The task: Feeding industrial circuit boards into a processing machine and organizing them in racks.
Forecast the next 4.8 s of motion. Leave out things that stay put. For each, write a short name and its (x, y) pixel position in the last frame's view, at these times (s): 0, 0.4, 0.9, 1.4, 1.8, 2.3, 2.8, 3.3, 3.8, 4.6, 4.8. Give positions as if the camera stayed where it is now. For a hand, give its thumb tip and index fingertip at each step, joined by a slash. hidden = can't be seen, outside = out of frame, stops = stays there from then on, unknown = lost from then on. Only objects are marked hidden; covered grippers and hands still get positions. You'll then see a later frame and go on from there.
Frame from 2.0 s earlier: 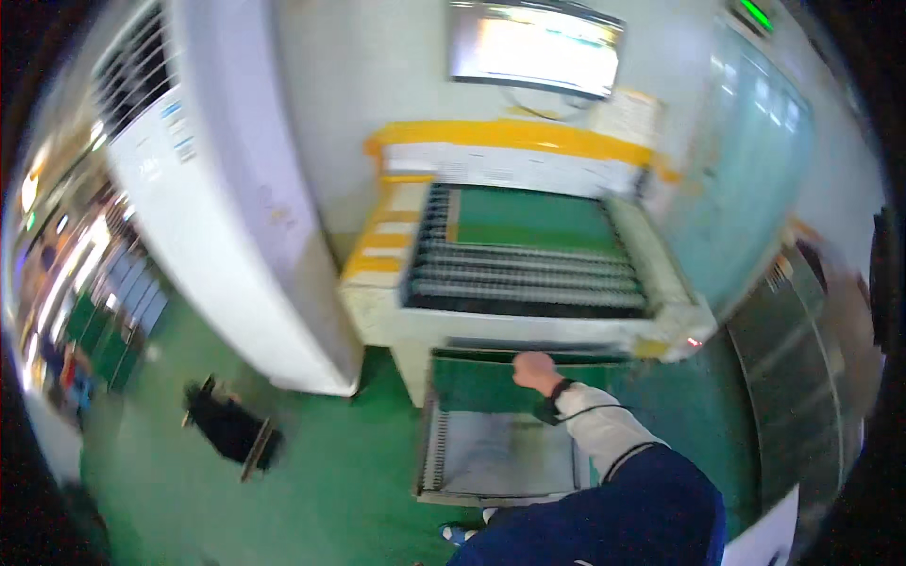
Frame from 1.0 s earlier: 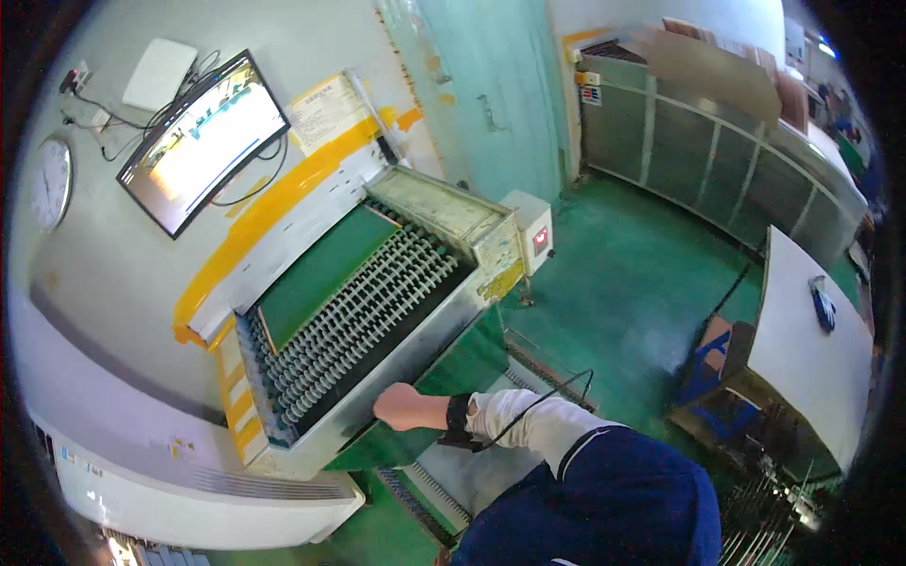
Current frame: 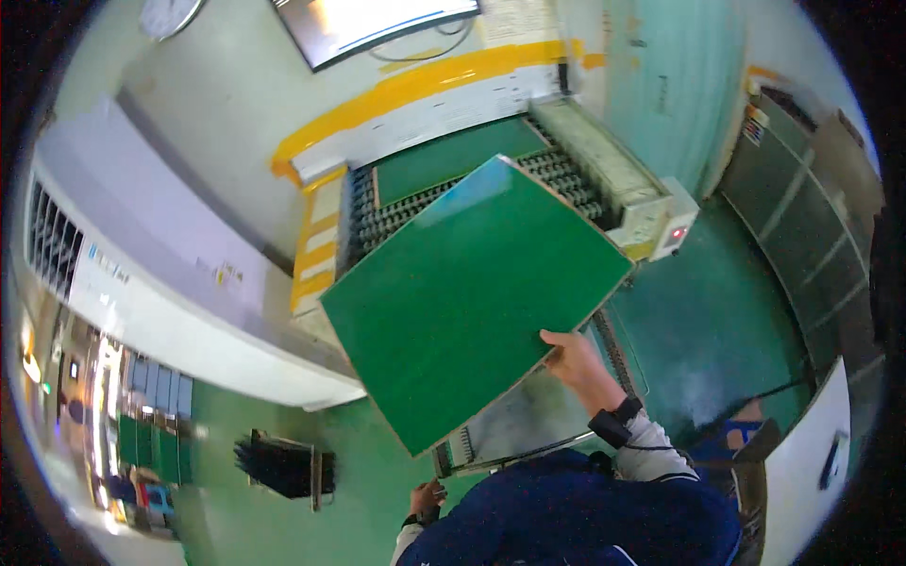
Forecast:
green circuit board: (470, 300) (486, 255) (452, 236) (434, 288) (431, 278) (431, 274) (400, 286) stops
left hand: (434, 480)/(436, 482) (434, 497)/(437, 501) (440, 500)/(445, 502) (456, 513)/(465, 517) (457, 510)/(466, 514) (462, 513)/(469, 516) (463, 515)/(470, 518) (444, 514)/(452, 517) (444, 538)/(453, 540) (448, 543)/(456, 544) (450, 542)/(457, 543)
right hand: (544, 335)/(543, 327) (547, 294)/(548, 298) (520, 286)/(518, 294) (521, 270)/(514, 277) (520, 262)/(513, 269) (515, 257)/(509, 265) (494, 310)/(491, 302) (508, 341)/(495, 325) (509, 344)/(493, 326) (502, 312)/(499, 301) (500, 310)/(499, 299)

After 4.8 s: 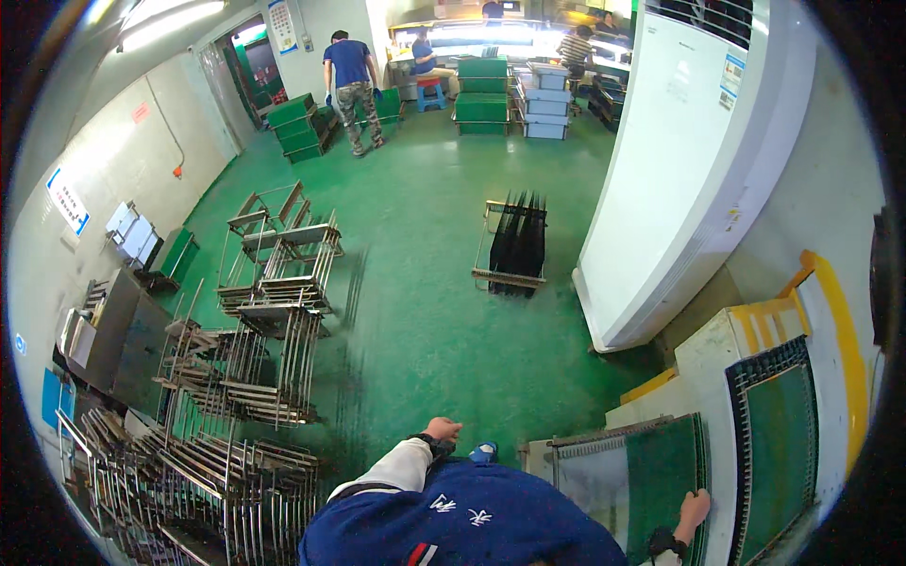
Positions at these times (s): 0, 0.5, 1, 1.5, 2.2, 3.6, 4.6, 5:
left hand: (462, 426)/(457, 431) (463, 429)/(459, 436) (476, 431)/(469, 438) (486, 429)/(479, 435) (483, 428)/(476, 434) (472, 428)/(466, 433) stops

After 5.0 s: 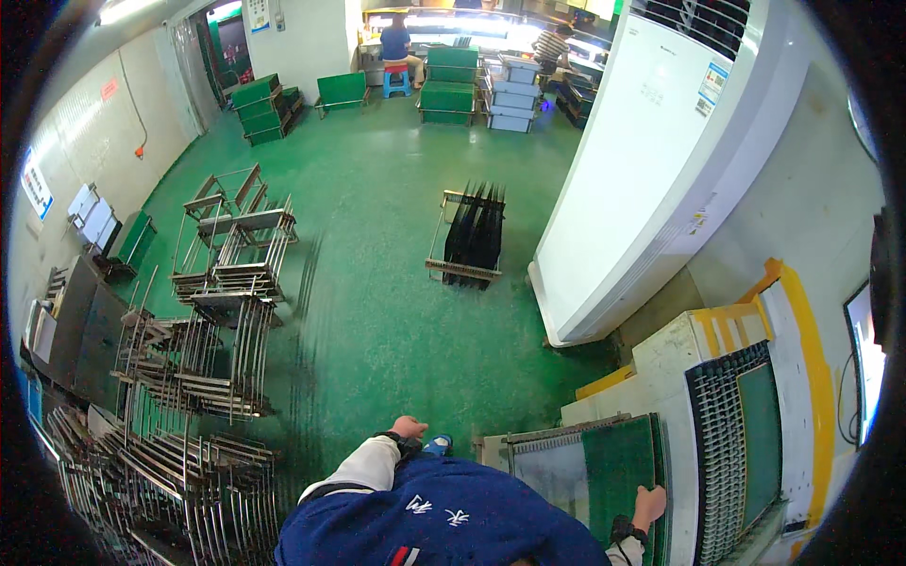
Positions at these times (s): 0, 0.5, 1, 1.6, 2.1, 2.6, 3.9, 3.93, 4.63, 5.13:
green circuit board: (620, 481) (620, 482) (621, 482) (621, 482) (648, 486) (716, 463) (748, 473) (748, 474) (750, 472) (755, 450)
right hand: (642, 492)/(655, 492) (643, 491)/(656, 491) (642, 492)/(656, 491) (643, 494)/(657, 490) (693, 508)/(708, 501) (700, 544)/(701, 535) (694, 510)/(684, 506) (694, 510)/(685, 506) (698, 508)/(686, 502) (664, 490)/(662, 492)

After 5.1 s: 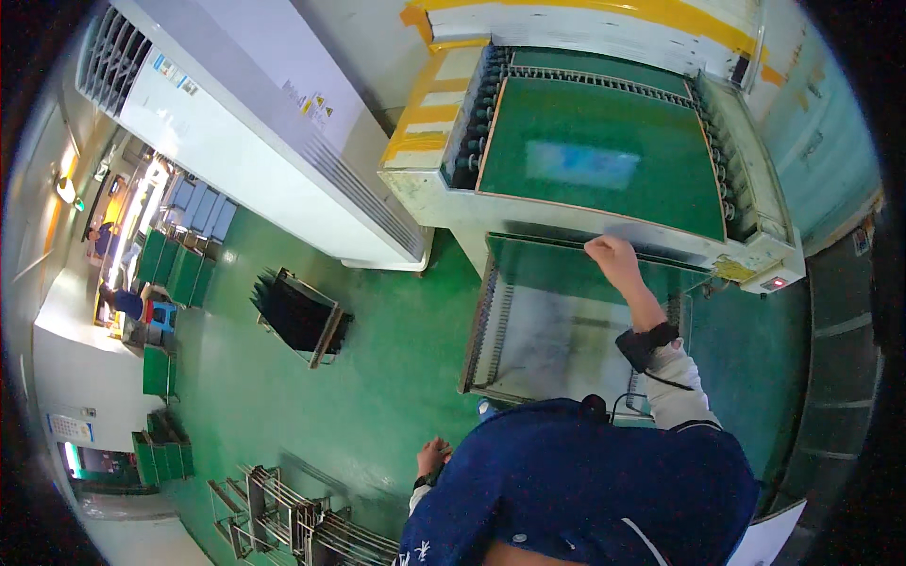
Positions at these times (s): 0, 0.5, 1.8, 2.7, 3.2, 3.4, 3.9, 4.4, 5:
green circuit board: (587, 273) (572, 274) stops

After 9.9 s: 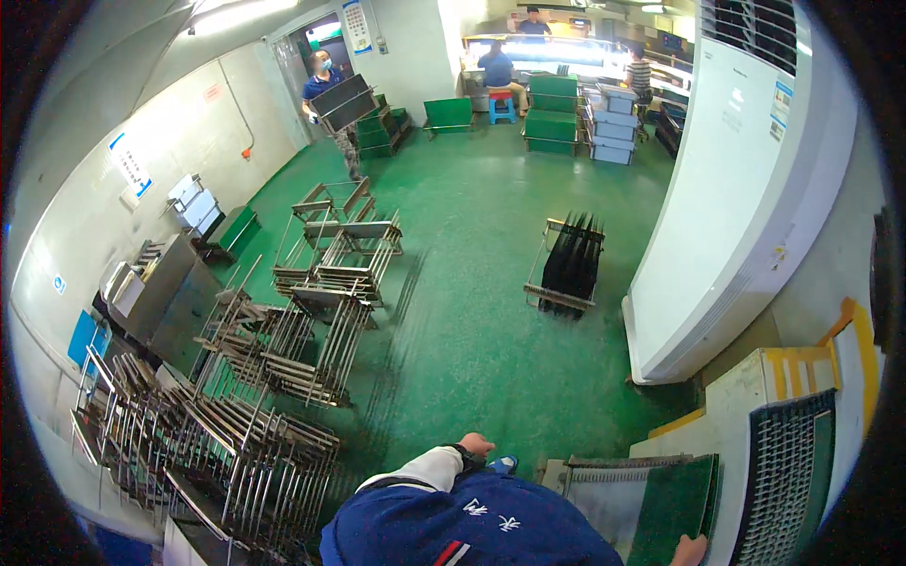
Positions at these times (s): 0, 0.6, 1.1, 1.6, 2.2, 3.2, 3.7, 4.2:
green circuit board: (677, 512) (673, 512) (674, 522) (674, 525) (673, 527) (675, 529) (712, 535) (784, 513)
left hand: (494, 447)/(485, 450) (488, 448)/(482, 454) (492, 447)/(484, 453) (493, 447)/(485, 453) (493, 448)/(486, 452) (495, 446)/(489, 451) (501, 447)/(494, 452) (514, 441)/(507, 446)
right hand: (687, 537)/(698, 540) (687, 534)/(702, 535) (686, 543)/(698, 541) (688, 540)/(699, 541) (689, 539)/(701, 539) (688, 542)/(699, 541) (742, 564)/(753, 561) unknown

